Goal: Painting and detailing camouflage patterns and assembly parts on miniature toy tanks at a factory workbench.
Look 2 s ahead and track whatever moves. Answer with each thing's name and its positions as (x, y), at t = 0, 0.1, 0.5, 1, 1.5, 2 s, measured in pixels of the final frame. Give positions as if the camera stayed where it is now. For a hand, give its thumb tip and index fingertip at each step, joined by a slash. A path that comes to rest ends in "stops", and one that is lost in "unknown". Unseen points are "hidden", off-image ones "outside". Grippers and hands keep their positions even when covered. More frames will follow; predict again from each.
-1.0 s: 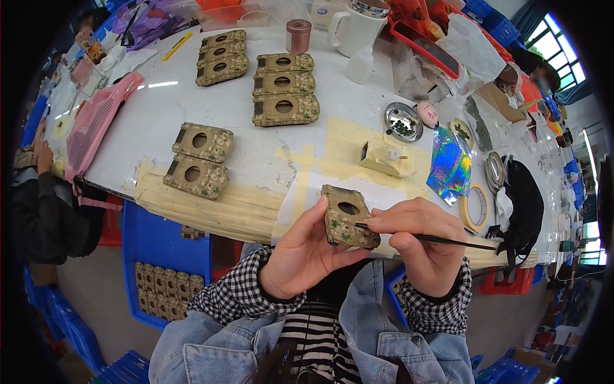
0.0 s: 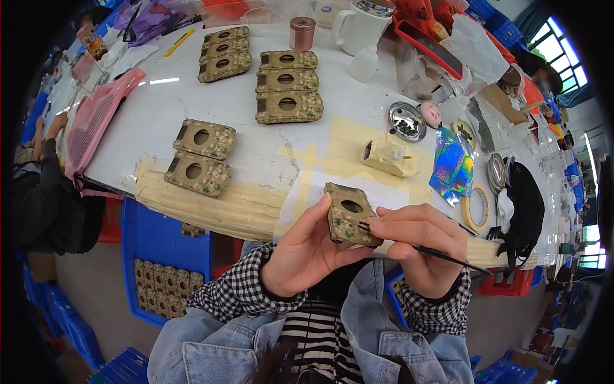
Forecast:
black tweezers: (426, 250) (426, 249) (427, 242) (428, 237) (454, 202) (428, 182)
right hand: (377, 252)/(378, 227) (379, 252)/(380, 226) (382, 243)/(380, 223) (386, 240)/(383, 220) (440, 177)/(439, 171) (411, 162)/(418, 154)

